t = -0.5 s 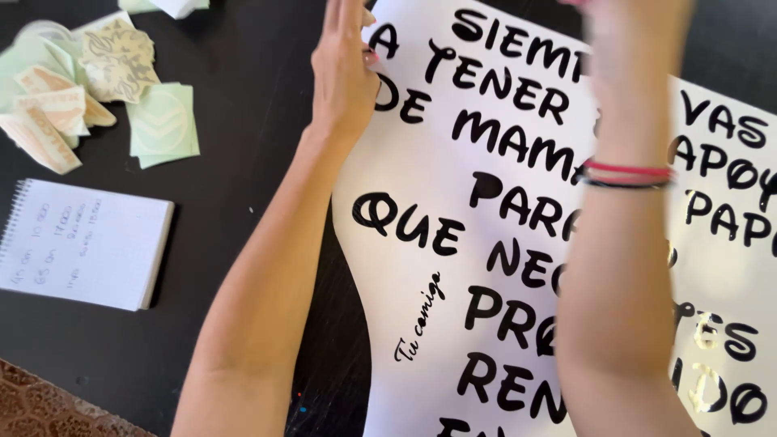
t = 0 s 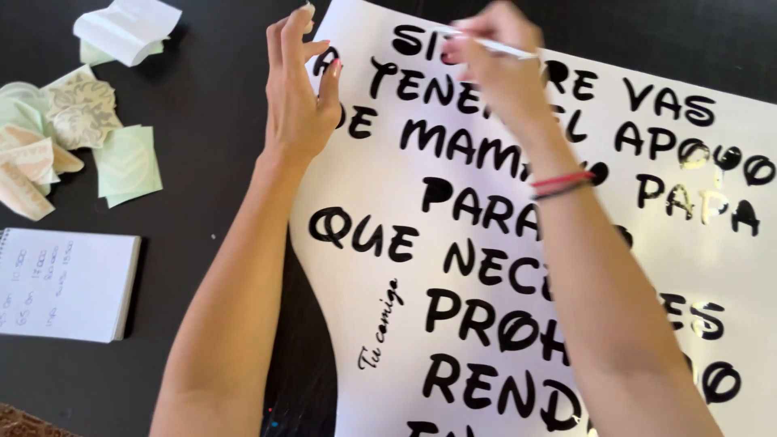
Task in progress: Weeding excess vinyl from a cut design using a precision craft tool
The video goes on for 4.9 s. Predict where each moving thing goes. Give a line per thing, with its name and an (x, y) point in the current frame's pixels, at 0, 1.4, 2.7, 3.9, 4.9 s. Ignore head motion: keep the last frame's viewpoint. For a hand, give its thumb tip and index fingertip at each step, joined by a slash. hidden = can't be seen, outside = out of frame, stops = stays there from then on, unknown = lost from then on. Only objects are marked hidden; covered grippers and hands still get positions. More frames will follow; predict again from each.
silver craft knife: (492, 45) (462, 51) (466, 45) (458, 50) outside
left hand: (327, 63)/(313, 14) (374, 77)/outside (385, 76)/outside (393, 65)/outside (399, 60)/outside
right hand: (461, 38)/(462, 37) (436, 31)/(435, 43) (449, 22)/(446, 29) (439, 22)/(441, 14) outside

